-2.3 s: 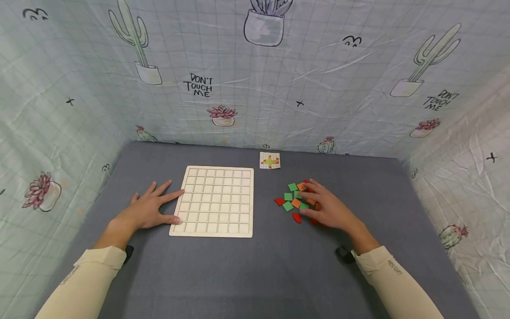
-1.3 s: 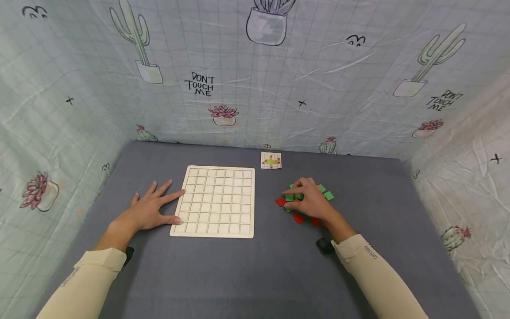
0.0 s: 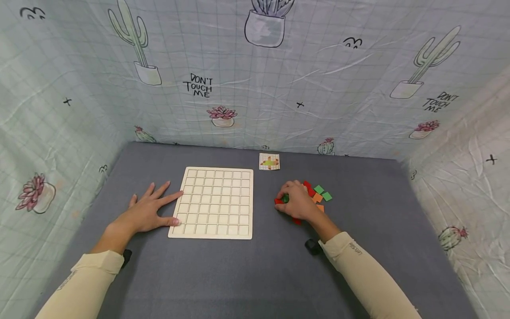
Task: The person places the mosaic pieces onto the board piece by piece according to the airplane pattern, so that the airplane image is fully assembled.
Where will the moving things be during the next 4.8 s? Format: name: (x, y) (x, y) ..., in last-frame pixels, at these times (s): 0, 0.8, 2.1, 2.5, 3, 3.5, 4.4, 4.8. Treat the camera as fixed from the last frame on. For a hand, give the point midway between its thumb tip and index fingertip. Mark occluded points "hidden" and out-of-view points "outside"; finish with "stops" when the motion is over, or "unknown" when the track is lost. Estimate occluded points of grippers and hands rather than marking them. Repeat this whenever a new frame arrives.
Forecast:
red quarter-circle mosaic piece: (278, 201) (274, 197) (259, 194) (257, 192) (253, 191) (250, 189) (245, 190) (244, 189)
right hand: (274, 205) (270, 200) (255, 197) (252, 195) (249, 194) (246, 193) (241, 193) (240, 193)

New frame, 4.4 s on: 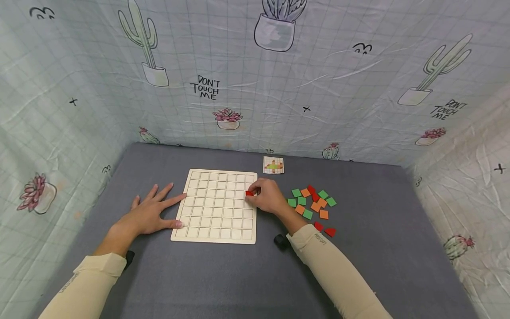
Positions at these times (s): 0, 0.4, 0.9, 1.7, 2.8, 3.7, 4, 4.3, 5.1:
right hand: (245, 196) (244, 196) (244, 196) (244, 196) (244, 197) (245, 196) (244, 195) (245, 194) (260, 190)

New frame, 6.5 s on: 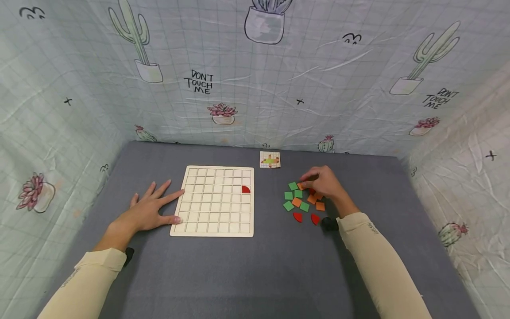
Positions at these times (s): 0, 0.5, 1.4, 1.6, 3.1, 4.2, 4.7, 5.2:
orange square mosaic piece: (301, 186) (301, 186) (300, 185) (301, 184) (285, 188) (274, 191) (269, 193) (261, 195)
right hand: (300, 183) (302, 186) (301, 188) (301, 186) (285, 191) (275, 194) (269, 196) (261, 197)

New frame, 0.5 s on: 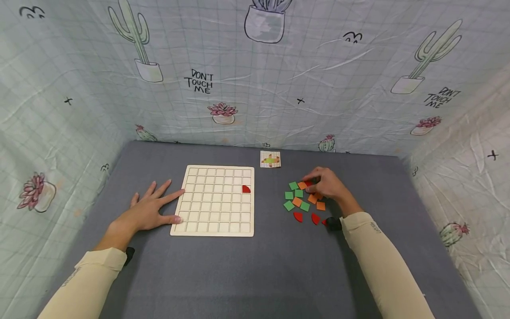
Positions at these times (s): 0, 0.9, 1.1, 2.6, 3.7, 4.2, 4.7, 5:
orange square mosaic piece: (302, 185) (301, 185) (301, 183) (286, 188) (274, 191) (269, 192) (261, 195) (256, 195)
right hand: (303, 186) (302, 187) (302, 186) (285, 191) (275, 193) (270, 195) (261, 197) (256, 198)

